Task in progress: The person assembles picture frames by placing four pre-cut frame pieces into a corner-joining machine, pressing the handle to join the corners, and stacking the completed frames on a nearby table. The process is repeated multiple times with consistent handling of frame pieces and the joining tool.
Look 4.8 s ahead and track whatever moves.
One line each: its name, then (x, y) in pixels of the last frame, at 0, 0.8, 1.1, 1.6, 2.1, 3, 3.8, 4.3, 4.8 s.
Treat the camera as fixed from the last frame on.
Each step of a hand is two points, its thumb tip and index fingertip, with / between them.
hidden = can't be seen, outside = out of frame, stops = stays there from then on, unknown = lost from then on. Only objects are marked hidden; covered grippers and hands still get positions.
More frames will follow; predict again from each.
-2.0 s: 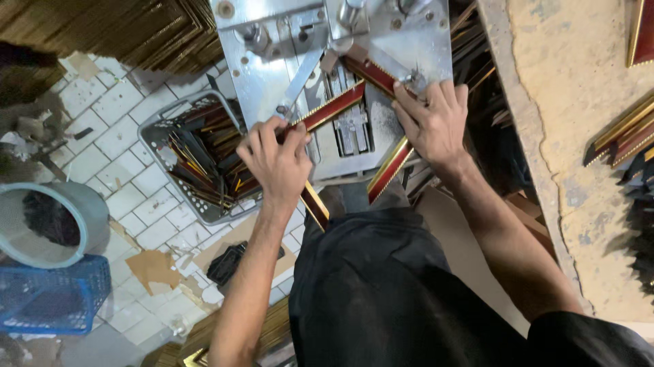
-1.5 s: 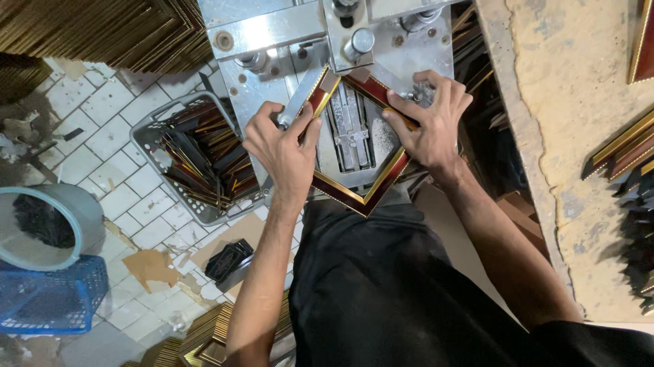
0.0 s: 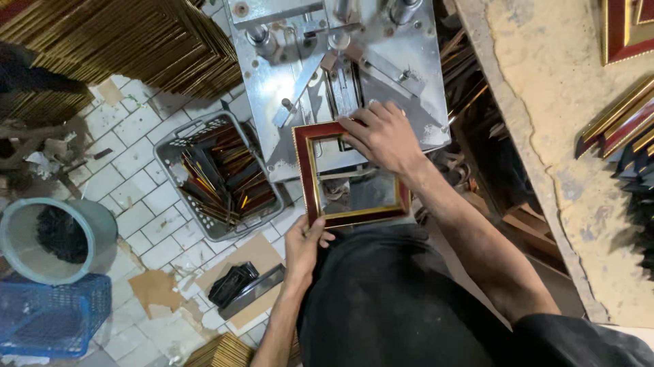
red and gold picture frame: (353, 173) (354, 133) (351, 129) (475, 123) (597, 17) stops
red and gold moulding strip: hidden hidden hidden hidden (620, 106) (356, 160) (315, 91) (318, 98) (296, 118)
red and gold moulding strip: hidden hidden hidden hidden (627, 116) (409, 194) (364, 78) (361, 83) (374, 99)
left hand: (319, 218)/(322, 214) (323, 110)/(314, 97) (316, 109)/(306, 100) (350, 148)/(344, 127) (324, 140)/(320, 127) (320, 157)/(319, 149) (318, 115)/(308, 97) (315, 123)/(306, 107) (277, 132)/(261, 124)
right hand: (350, 141)/(350, 121) (373, 100)/(376, 83) (382, 106)/(397, 77) (535, 153)/(547, 150) (576, 132)/(640, 116) (395, 178)/(383, 158) (368, 96)/(371, 79) (359, 105)/(369, 96) (601, 134)/outside

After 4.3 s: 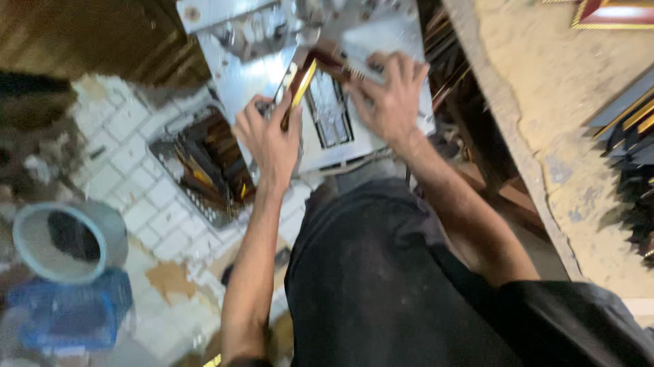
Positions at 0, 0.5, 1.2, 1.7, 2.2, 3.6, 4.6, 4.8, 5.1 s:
red and gold picture frame: hidden hidden hidden hidden hidden hidden (334, 131) (340, 146) (353, 134)
red and gold moulding strip: (299, 87) (279, 108) (286, 106) (286, 106) (298, 157) (304, 150) hidden hidden hidden
red and gold moulding strip: (342, 69) (357, 86) (357, 86) (357, 86) (355, 133) (361, 154) hidden hidden hidden
red and gold moulding strip: hidden outside (388, 120) (296, 166) (292, 106) (311, 103) hidden hidden hidden
red and gold moulding strip: hidden outside (426, 154) (376, 137) (356, 139) (383, 104) hidden hidden hidden
left hand: (299, 113)/(288, 97) (261, 125)/(244, 117) (393, 152)/(416, 136) (289, 177)/(268, 166) (285, 132)/(272, 118) (334, 157)/(337, 139) (294, 152)/(258, 147) (314, 207)/(318, 203) (307, 116)/(288, 93)
right hand: (343, 91)/(353, 80) (603, 100)/outside (414, 164)/(420, 142) (382, 152)/(372, 143) (360, 145)/(347, 122) (361, 114)/(344, 95) (367, 112)/(342, 87) (340, 122)/(325, 101) (378, 146)/(406, 134)

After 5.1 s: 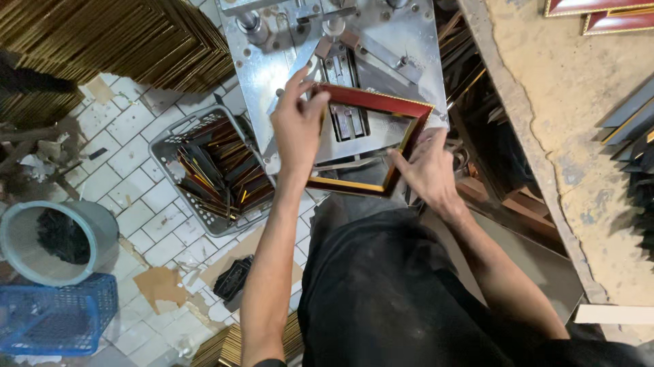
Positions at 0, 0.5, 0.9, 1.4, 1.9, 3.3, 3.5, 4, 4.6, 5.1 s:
red and gold picture frame: (363, 140) (351, 114) (355, 120) (585, 60) (538, 30) stops
red and gold moulding strip: hidden hidden hidden outside (625, 80) (309, 77) (313, 72) (315, 71) stops
red and gold moulding strip: hidden hidden hidden outside (653, 93) (372, 86) (363, 53) (350, 49) (344, 75) (344, 75)
left hand: (323, 114)/(306, 92) (319, 96)/(307, 82) (315, 112)/(302, 106) (321, 143)/(304, 129) (297, 131)/(278, 121) (312, 110)/(300, 95) (317, 94)/(305, 77) (317, 91)/(309, 72) (312, 102)/(288, 84) (308, 93)/(282, 76)
right hand: (391, 148)/(419, 136) (365, 83)/(369, 63) (388, 101)/(418, 71) (577, 110)/(583, 115) (594, 112)/(636, 105) (396, 111)/(395, 96) (374, 79)/(371, 58) (370, 77)/(368, 59) (431, 131)/(435, 120) (441, 149)/(436, 140)

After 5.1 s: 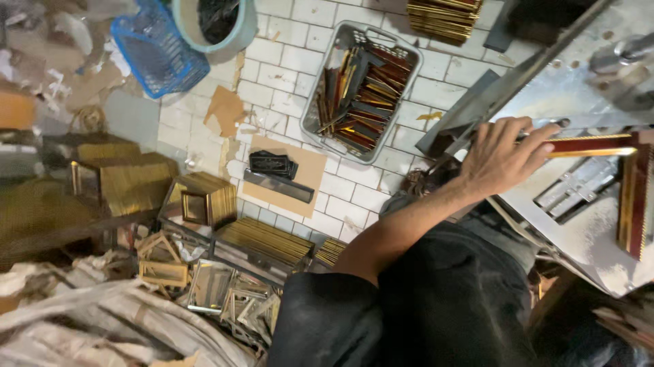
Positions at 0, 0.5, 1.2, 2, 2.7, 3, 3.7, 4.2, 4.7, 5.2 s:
red and gold picture frame: hidden hidden hidden hidden hidden hidden (580, 198) (530, 222) (560, 211) (578, 197)
red and gold moulding strip: (585, 146) (557, 141) (557, 141) (557, 141) (557, 141) (481, 177) hidden hidden hidden hidden
red and gold moulding strip: (636, 199) (636, 199) (636, 199) (636, 199) (636, 199) (571, 248) hidden hidden hidden hidden
red and gold moulding strip: hidden hidden (492, 174) (582, 140) (575, 152) (571, 186) hidden hidden hidden hidden
red and gold moulding strip: hidden hidden (623, 205) (618, 212) (639, 193) (577, 275) hidden hidden hidden hidden
left hand: (558, 153)/(564, 120) (583, 307)/(619, 302) (481, 193)/(474, 168) (545, 156)/(557, 138) (540, 193)/(565, 175) (502, 200)/(520, 192) (559, 156)/(565, 136) (443, 205)/(443, 200) (535, 166)/(552, 148) (567, 152)/(568, 135)
right hand: (585, 309)/(585, 297) (562, 253)/(557, 239) (608, 235)/(637, 212) (602, 236)/(629, 224) (616, 196)/(644, 195) (596, 220)/(608, 199) (634, 186)/outside (566, 208)/(595, 198) (600, 227)/(622, 229) (624, 195)/outside

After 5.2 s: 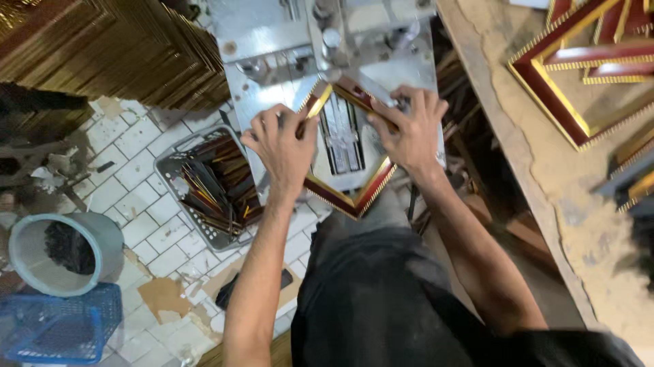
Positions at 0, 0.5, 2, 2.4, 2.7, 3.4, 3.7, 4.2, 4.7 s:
red and gold picture frame: (345, 148) (443, 155) (578, 70) stops
red and gold moulding strip: hidden hidden (443, 200) (414, 244) (320, 133) (312, 101) (317, 117) (305, 129) (310, 120)
red and gold moulding strip: hidden hidden (563, 230) (416, 128) (387, 131) (361, 96) (361, 103) (363, 108) (363, 108)
red and gold moulding strip: hidden hidden hidden hidden hidden hidden hidden outside (556, 180)
red and gold moulding strip: hidden hidden hidden hidden hidden hidden hidden outside (567, 154)
left hand: (317, 122)/(304, 115) (356, 183)/(334, 156) (388, 179)/(425, 182) (389, 215)/(388, 210) (324, 158)/(297, 131) (313, 126)/(304, 109) (311, 135)/(302, 119) (270, 139)/(252, 126) (287, 138)/(271, 123)
right hand: (364, 118)/(371, 98) (492, 191)/(509, 186) (579, 148)/(578, 141) (410, 166)/(400, 147) (401, 165)/(409, 134) (365, 112)/(364, 93) (361, 123)/(367, 113) (650, 160)/outside unknown

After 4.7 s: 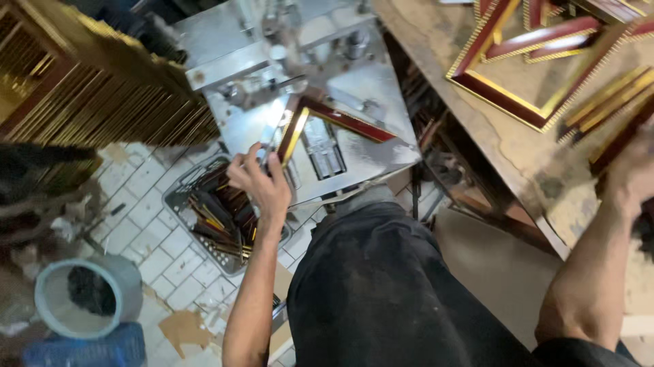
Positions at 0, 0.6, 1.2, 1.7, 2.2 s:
red and gold moulding strip: (290, 135) (278, 149) (278, 149) (278, 149) (304, 175)
red and gold moulding strip: (347, 120) (347, 120) (347, 120) (347, 120) (353, 157)
red and gold moulding strip: (529, 153) (391, 198) (282, 194) (263, 160) (297, 135)
red and gold moulding strip: (534, 128) (385, 137) (393, 142) (333, 118) (357, 122)
left hand: (275, 155)/(258, 143) (364, 192)/(382, 180) (279, 215)/(269, 210) (254, 192)/(247, 176) (290, 165)/(277, 154)

